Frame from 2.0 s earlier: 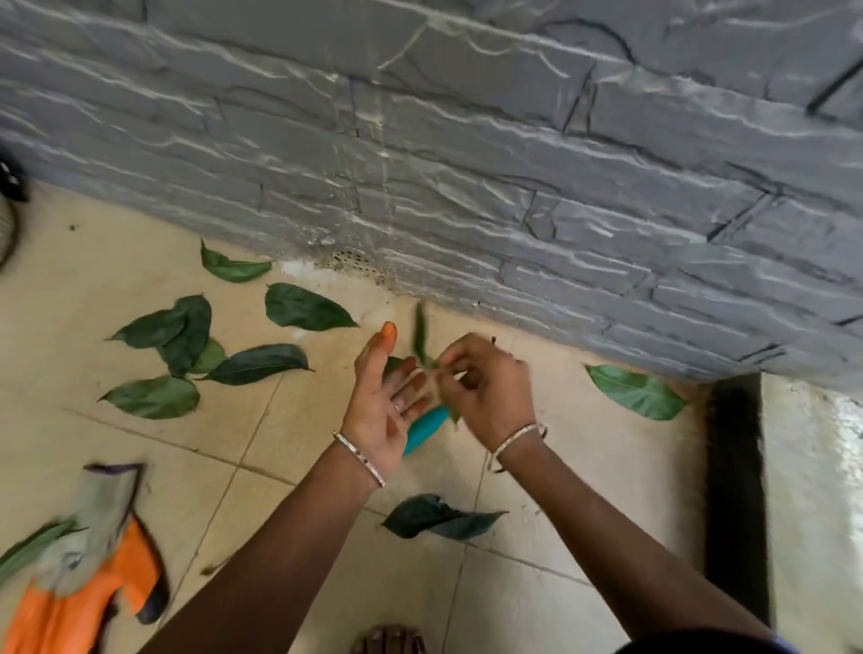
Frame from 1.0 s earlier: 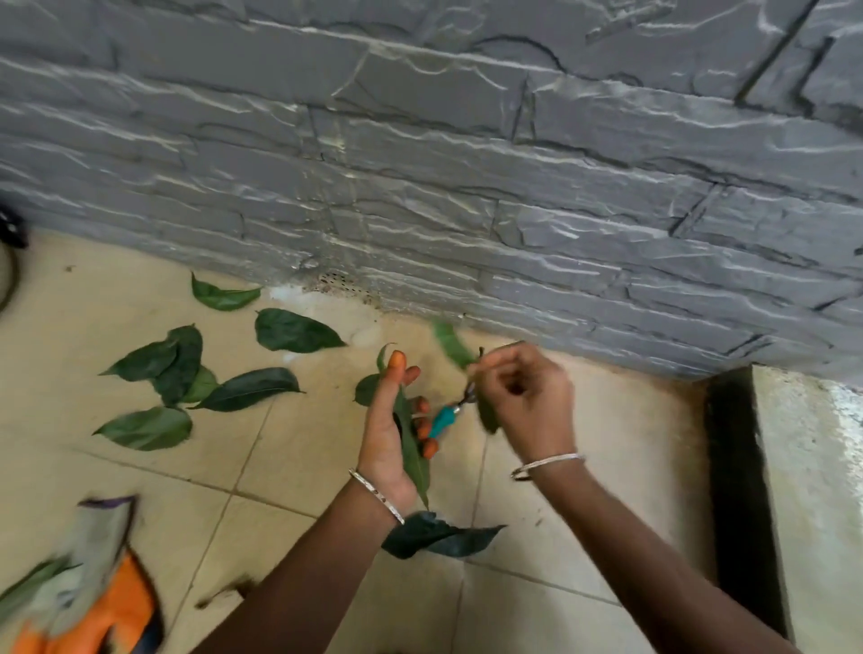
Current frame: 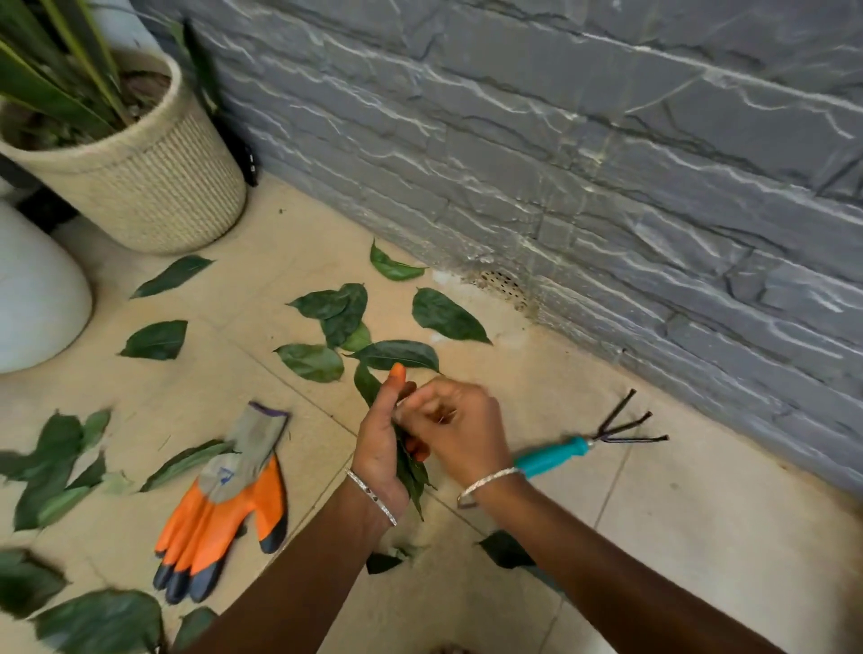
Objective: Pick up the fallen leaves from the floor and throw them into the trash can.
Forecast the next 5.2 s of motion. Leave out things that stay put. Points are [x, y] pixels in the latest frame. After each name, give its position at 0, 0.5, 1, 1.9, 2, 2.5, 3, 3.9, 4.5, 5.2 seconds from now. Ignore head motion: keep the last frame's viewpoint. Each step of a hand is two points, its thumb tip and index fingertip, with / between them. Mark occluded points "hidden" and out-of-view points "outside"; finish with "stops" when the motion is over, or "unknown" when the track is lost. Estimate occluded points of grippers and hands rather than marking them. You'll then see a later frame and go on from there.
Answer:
bunch of green leaves: [402, 452] [332, 446] [335, 447] [275, 447] [253, 461] [254, 455] [232, 455] [214, 446] [236, 440] [302, 335]
handful of dark green leaves: [448, 316] [448, 316] [448, 316] [429, 308] [425, 309] [331, 334] [305, 366] [354, 264] [347, 291] [441, 289]
left hand: [406, 370]/[427, 393] [327, 388]/[346, 409] [325, 374]/[350, 397] [273, 391]/[289, 412] [256, 399]/[270, 422] [238, 391]/[262, 415] [216, 399]/[238, 414] [200, 392]/[230, 403] [222, 389]/[249, 399] [311, 331]/[299, 342]
right hand: [400, 414]/[402, 407] [420, 381]/[405, 365] [420, 374]/[416, 368] [449, 326]/[444, 316] [437, 326]/[441, 319] [309, 354]/[326, 328] [299, 376]/[306, 355] [344, 269]/[354, 268] [339, 308]/[352, 303] [420, 288]/[423, 287]

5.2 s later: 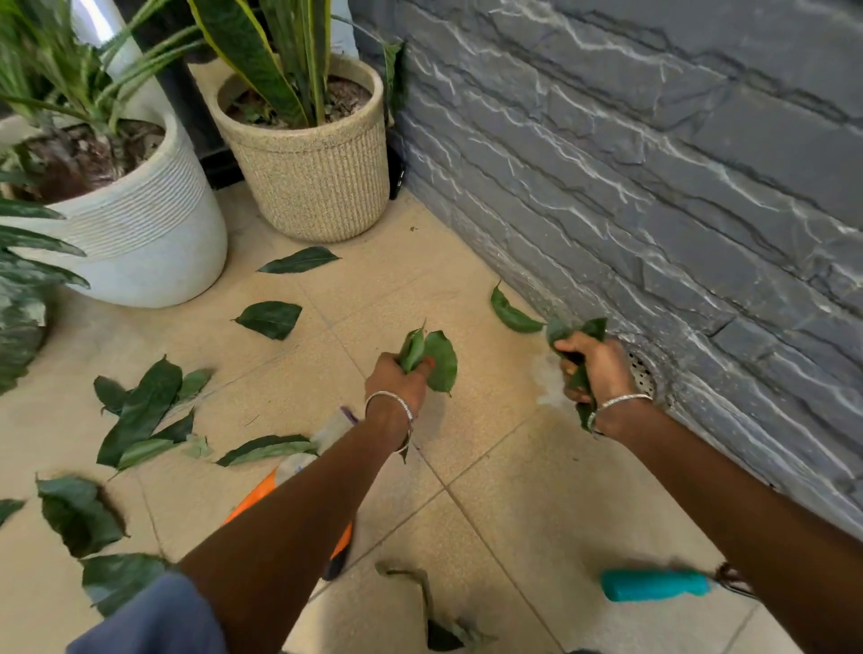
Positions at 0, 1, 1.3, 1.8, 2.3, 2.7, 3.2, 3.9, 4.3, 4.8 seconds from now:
bunch of green leaves: [415, 357] [375, 410] [370, 418] [304, 457] outside hidden hidden hidden hidden hidden
handful of dark green leaves: [580, 357] [512, 323] [500, 340] [503, 360] hidden hidden hidden hidden hidden hidden
left hand: [428, 357]/[408, 363] [387, 392]/[396, 369] [373, 363]/[390, 368] [277, 351]/[263, 337] unknown
right hand: [559, 350]/[564, 350] [506, 334]/[516, 317] [480, 328]/[497, 353] [495, 307]/[504, 302] unknown

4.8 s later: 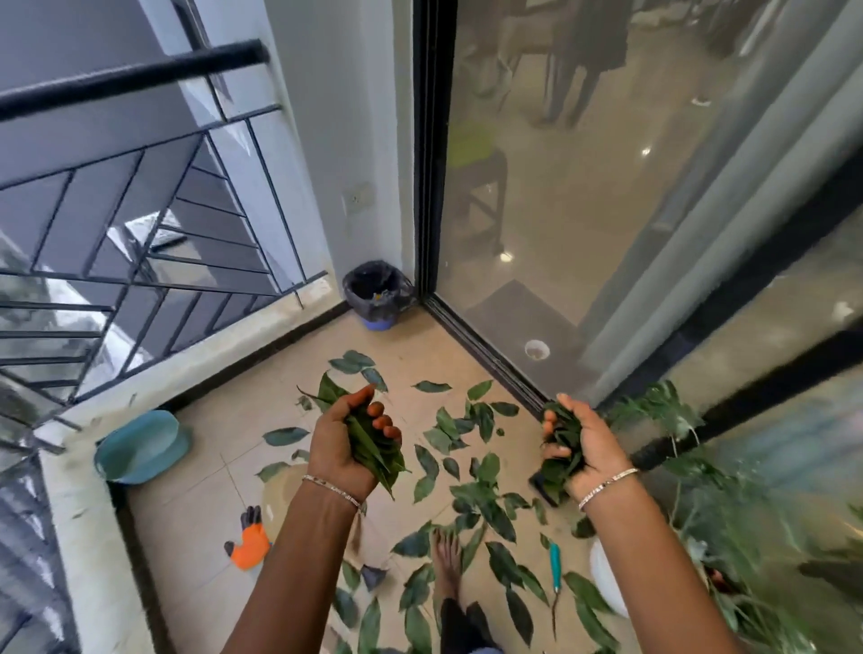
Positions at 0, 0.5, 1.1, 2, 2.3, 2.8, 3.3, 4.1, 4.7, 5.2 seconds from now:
bunch of green leaves: [367, 438] [355, 331] [350, 281] [375, 294] [375, 294] [375, 294] [375, 294] [375, 294] hidden hidden
handful of dark green leaves: [561, 449] [479, 264] [408, 195] [399, 280] [381, 291] [375, 291] [375, 291] [375, 291] hidden hidden
left hand: [375, 395]/[375, 397] [356, 260]/[358, 257] [345, 217]/[343, 215] [356, 271]/[360, 274] [346, 270]/[350, 272] [337, 241]/[343, 239] [356, 124]/[364, 123] [587, 130]/[600, 131] outside outside
right hand: [555, 395]/[558, 407] [466, 233]/[469, 239] [397, 174]/[400, 178] [391, 263]/[393, 266] [381, 261]/[385, 284] [387, 234]/[383, 237] [404, 128]/[398, 126] [645, 167]/[641, 160] outside outside

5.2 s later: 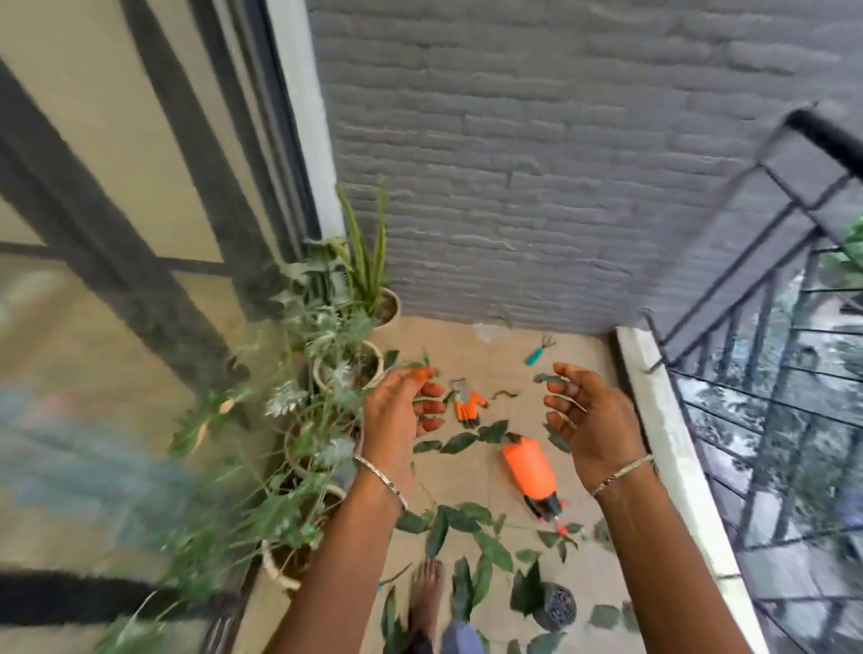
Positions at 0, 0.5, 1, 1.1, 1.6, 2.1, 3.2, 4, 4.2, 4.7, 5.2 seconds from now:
bunch of mixed green leaves: [549, 379] [549, 379] [549, 379] [549, 379] [549, 379] [549, 379] [549, 379] [530, 396] [510, 413] [512, 414] [478, 385]
thin twisted leaf: [503, 394] [503, 394] [503, 394] [503, 394] [503, 394] [503, 394] [503, 394] [503, 394] [503, 394] [500, 400] [474, 374]
left hand: [424, 373]/[436, 373] [476, 264]/[484, 258] [537, 226]/[539, 225] [538, 239]/[540, 239] [526, 261]/[530, 258] [514, 246]/[518, 242] [517, 366]/[525, 364] [509, 387]/[518, 385] [496, 408]/[503, 402] [487, 405]/[498, 398] [467, 380]/[471, 371]
right hand: [567, 376]/[550, 367] [592, 281]/[581, 277] [625, 233]/[614, 231] [622, 242]/[612, 239] [600, 257]/[589, 259] [590, 241]/[582, 241] [556, 361]/[557, 362] [523, 388]/[520, 387] [523, 385]/[522, 380] [508, 399]/[504, 399] [481, 371]/[477, 374]

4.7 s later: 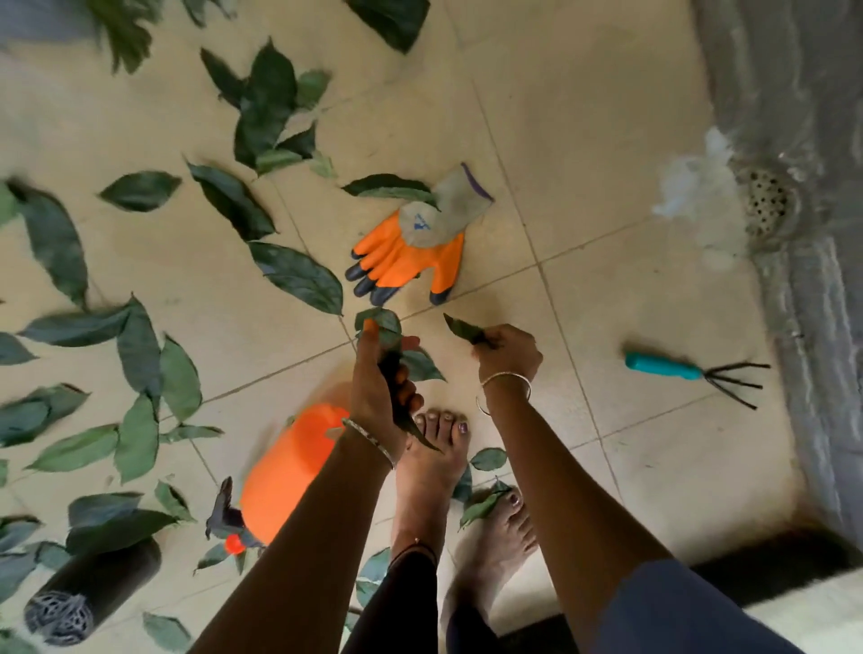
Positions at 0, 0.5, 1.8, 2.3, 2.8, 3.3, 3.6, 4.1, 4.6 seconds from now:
bunch of mixed green leaves: [402, 398] [391, 259] [342, 215] [271, 137] [350, 198] [334, 189] [331, 157] [334, 191] [307, 204]
thin twisted leaf: [465, 329] [370, 224] hidden hidden hidden hidden hidden hidden hidden
narrow folded green leaf: [391, 187] [391, 187] [358, 154] [280, 87] hidden hidden hidden hidden hidden
broad dark green leaf: [391, 19] [391, 19] [391, 19] [391, 19] [391, 19] [369, 15] [328, 144] hidden hidden
left hand: [373, 320]/[420, 344] [364, 212]/[400, 208] [302, 186]/[322, 216] [161, 51]/[251, 77] [254, 143]/[296, 166] [238, 107]/[297, 123] [263, 79]/[327, 85] [245, 120]/[288, 153] [207, 142]/[278, 169]
right hand: [479, 348]/[477, 338] [392, 255]/[371, 244] [372, 173]/[376, 149] [287, 82]/[296, 72] [413, 50]/[410, 33] [391, 37]/[398, 40] [345, 151]/[341, 146] [427, 25]/outside outside

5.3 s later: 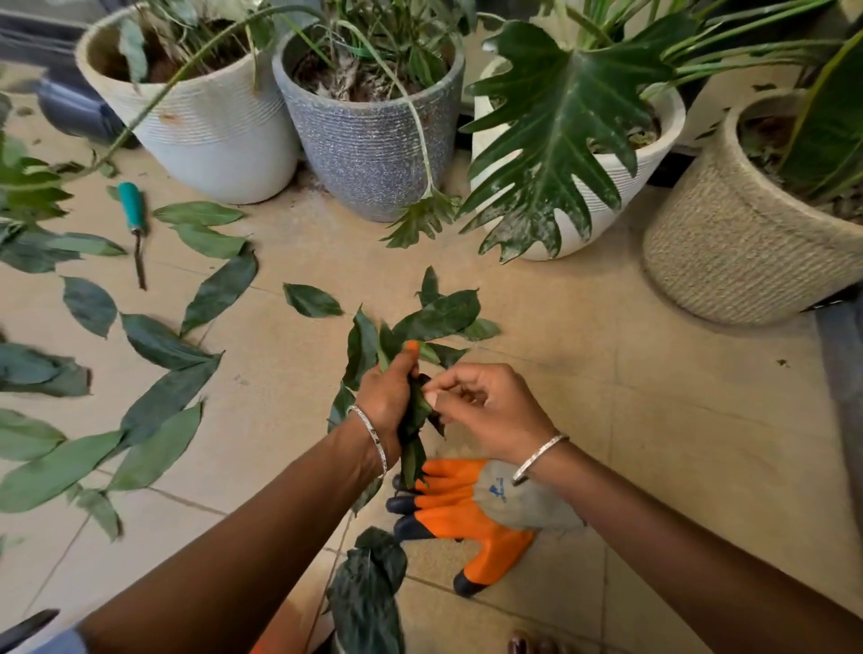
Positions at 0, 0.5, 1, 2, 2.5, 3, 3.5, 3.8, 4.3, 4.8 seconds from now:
bunch of mixed green leaves: [411, 411] [357, 433] [359, 413] [321, 427] [308, 433] [280, 430] [272, 440] [281, 439] [304, 428] [314, 433]
clump of dark green leaves: [437, 317] [437, 317] [437, 317] [436, 307] [359, 348] [375, 348] [344, 438] [369, 417] [467, 288] [426, 315]
left hand: [418, 342]/[421, 374] [349, 355]/[359, 389] [353, 354]/[367, 376] [317, 363]/[317, 400] [304, 367]/[306, 401] [270, 366]/[273, 393] [259, 373]/[261, 402] [266, 371]/[269, 400] [295, 365]/[298, 382] [309, 367]/[309, 388]
right hand: [430, 398]/[426, 396] [425, 362]/[435, 354] [376, 429]/[366, 413] [448, 293]/[455, 291] [336, 365]/[370, 322] [368, 362]/[372, 355] [343, 445]/[352, 416] [371, 406]/[370, 390] [439, 299]/[458, 301] [425, 321]/[431, 314]

